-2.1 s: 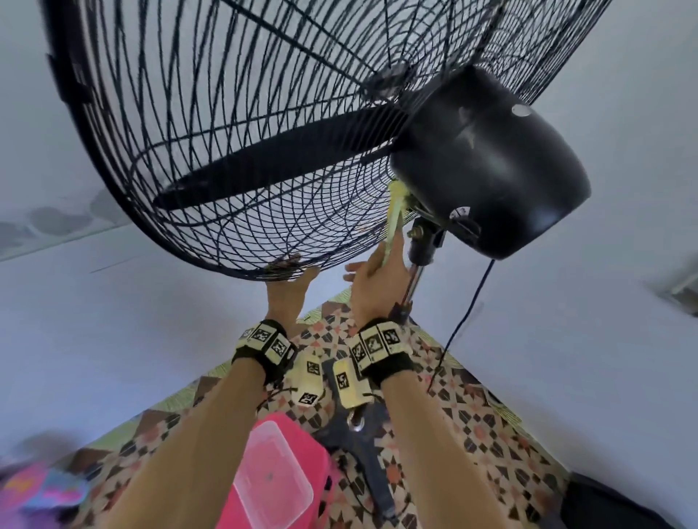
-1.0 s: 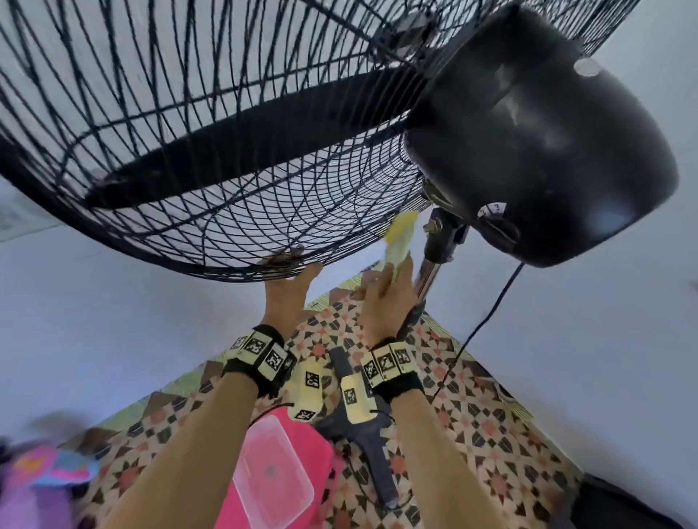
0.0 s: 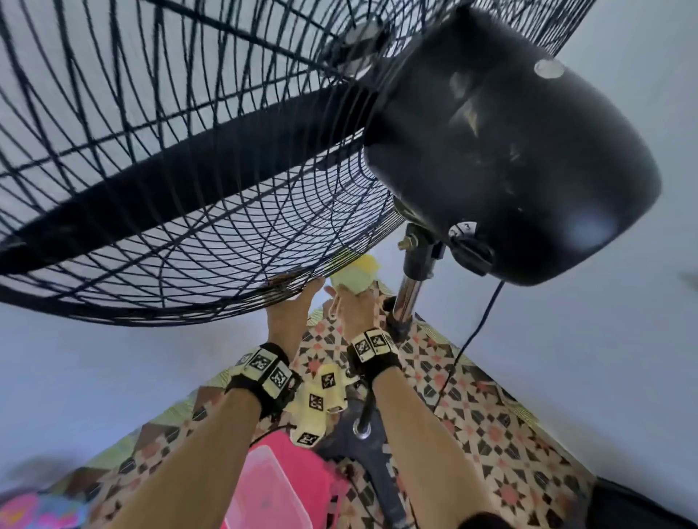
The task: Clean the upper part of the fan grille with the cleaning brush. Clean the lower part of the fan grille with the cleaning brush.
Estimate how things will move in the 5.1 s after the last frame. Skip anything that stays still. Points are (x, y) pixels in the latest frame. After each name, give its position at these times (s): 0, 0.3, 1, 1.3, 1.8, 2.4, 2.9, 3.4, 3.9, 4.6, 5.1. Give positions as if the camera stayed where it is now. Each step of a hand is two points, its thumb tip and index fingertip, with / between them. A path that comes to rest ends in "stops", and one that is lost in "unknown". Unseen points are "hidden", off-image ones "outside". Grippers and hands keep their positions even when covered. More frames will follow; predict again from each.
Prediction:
yellow-green cleaning brush: (354, 275) (367, 280) (370, 282) (361, 274) (375, 239) (308, 234) outside outside (680, 138) (472, 302) (461, 300)
black pedestal fan: (373, 104) (373, 109) (384, 112) (385, 114) (385, 109) (414, 69) (414, 69) (400, 37) (554, 22) (509, 75) (455, 76)
left hand: (321, 277)/(300, 276) (322, 279)/(304, 274) (321, 277)/(305, 270) (319, 278)/(302, 272) (324, 273)/(302, 266) (341, 240)/(349, 275) outside outside/(649, 27) (696, 126)/(630, 166) (479, 325)/(471, 329) (461, 326)/(460, 327)
right hand: (337, 294)/(336, 297) (352, 295)/(356, 288) (360, 301)/(357, 303) (354, 292)/(351, 297) (376, 266)/(369, 272) (316, 306)/(315, 267) outside outside outside outside (664, 263)/outside

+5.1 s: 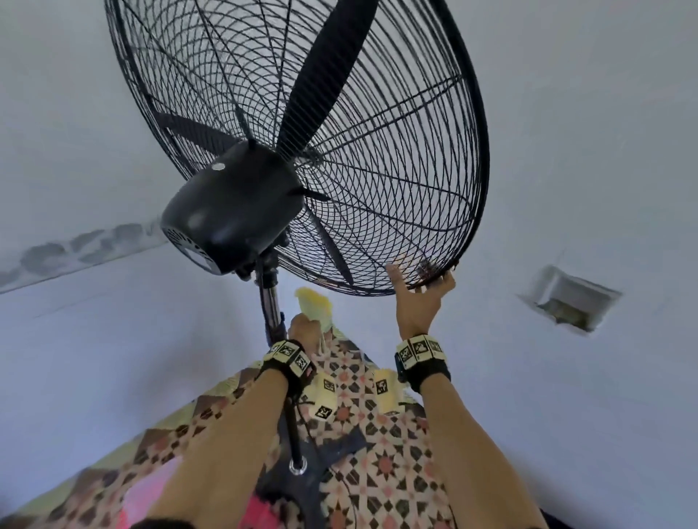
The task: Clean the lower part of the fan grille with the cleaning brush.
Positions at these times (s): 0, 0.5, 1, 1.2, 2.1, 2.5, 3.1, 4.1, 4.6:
yellow-green cleaning brush: (315, 309) (317, 297) (322, 295) (359, 312) (340, 307) (342, 310) (316, 304) (306, 286) (309, 277)
left hand: (314, 328)/(316, 329) (322, 308)/(325, 308) (327, 307)/(323, 305) (355, 325)/(361, 324) (333, 321)/(335, 318) (342, 329)/(340, 325) (324, 322)/(320, 314) (303, 299)/(301, 296) (306, 292)/(304, 282)
right hand: (389, 266)/(437, 265) (386, 270)/(436, 255) (386, 269)/(437, 256) (387, 267)/(434, 256) (389, 268)/(440, 253) (390, 272)/(437, 256) (388, 269)/(436, 253) (389, 270)/(440, 252) (391, 270)/(443, 253)

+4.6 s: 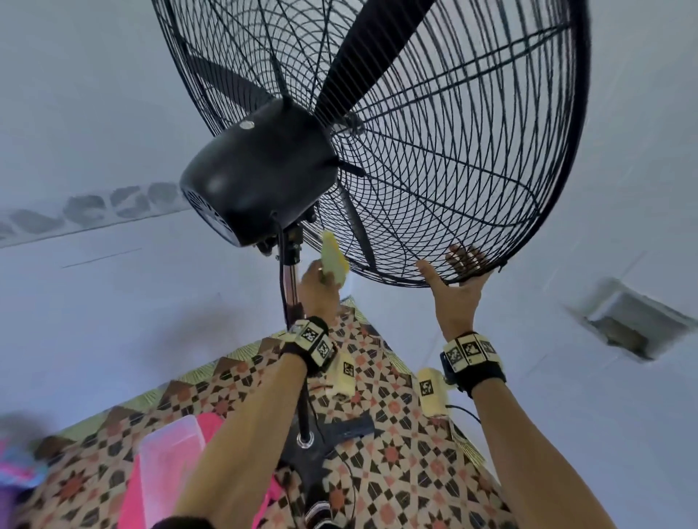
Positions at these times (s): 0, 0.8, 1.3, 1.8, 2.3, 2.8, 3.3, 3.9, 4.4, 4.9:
yellow-green cleaning brush: (333, 260) (331, 255) (327, 259) (323, 256) (321, 250) (325, 239) (336, 240) (317, 235) (312, 233) (317, 232)
left hand: (328, 274)/(327, 264) (332, 274)/(331, 265) (317, 273)/(316, 263) (314, 270)/(310, 259) (312, 265)/(306, 253) (316, 250)/(313, 239) (320, 254)/(321, 240) (303, 250)/(300, 239) (297, 245)/(295, 233) (305, 242)/(299, 229)

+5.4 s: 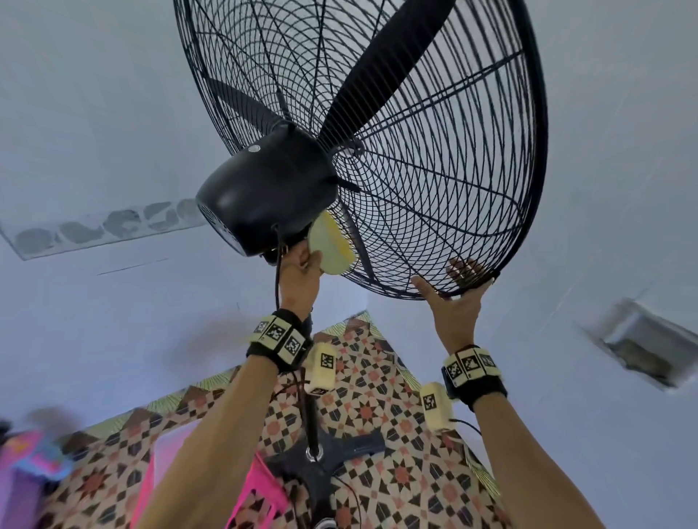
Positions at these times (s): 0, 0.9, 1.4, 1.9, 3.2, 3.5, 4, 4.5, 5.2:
yellow-green cleaning brush: (329, 244) (330, 247) (337, 249) (350, 267) (364, 294) (353, 287) (358, 285) (370, 304) (401, 317)
left hand: (316, 255)/(316, 242) (316, 258)/(305, 232) (321, 259)/(310, 235) (339, 275)/(327, 250) (354, 302)/(344, 273) (342, 297)/(334, 268) (347, 298)/(338, 271) (356, 316)/(345, 289) (401, 320)/(399, 329)

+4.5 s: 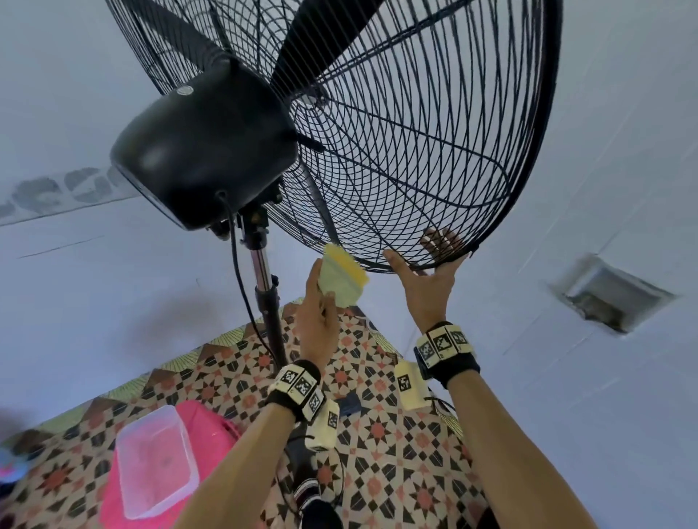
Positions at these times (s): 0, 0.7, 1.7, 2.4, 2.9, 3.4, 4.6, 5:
yellow-green cleaning brush: (341, 276) (374, 286) (366, 286) (306, 223) (295, 206) (306, 198) (317, 218) (316, 217)
black pedestal fan: (287, 104) (285, 105) (287, 103) (281, 98) (269, 86) stops
left hand: (327, 289)/(313, 261) (375, 290)/(373, 298) (369, 285)/(368, 290) (292, 238)/(288, 227) (289, 212)/(293, 203) (287, 211)/(292, 200) (301, 229)/(303, 224) (299, 230)/(302, 222)
right hand: (389, 253)/(453, 232) (388, 251)/(453, 233) (388, 250)/(446, 233) (395, 250)/(452, 225) (429, 188)/(488, 176) (430, 197)/(483, 185) (429, 203)/(483, 192) (428, 203)/(489, 187)

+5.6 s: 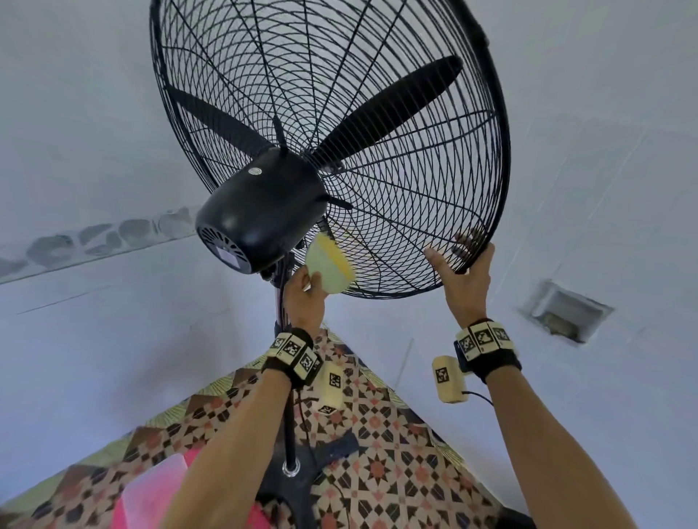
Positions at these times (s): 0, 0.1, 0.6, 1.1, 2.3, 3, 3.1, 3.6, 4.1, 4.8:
yellow-green cleaning brush: (328, 264) (336, 262) (347, 265) (335, 271) (336, 278) (365, 273) (343, 283) (346, 293) (359, 294) (374, 307)
left hand: (320, 273)/(321, 265) (324, 273)/(324, 262) (332, 280)/(332, 273) (325, 283)/(322, 276) (327, 291)/(325, 289) (349, 288)/(351, 292) (333, 292)/(334, 300) (339, 305)/(339, 310) (347, 308)/(348, 309) (365, 316)/(363, 321)

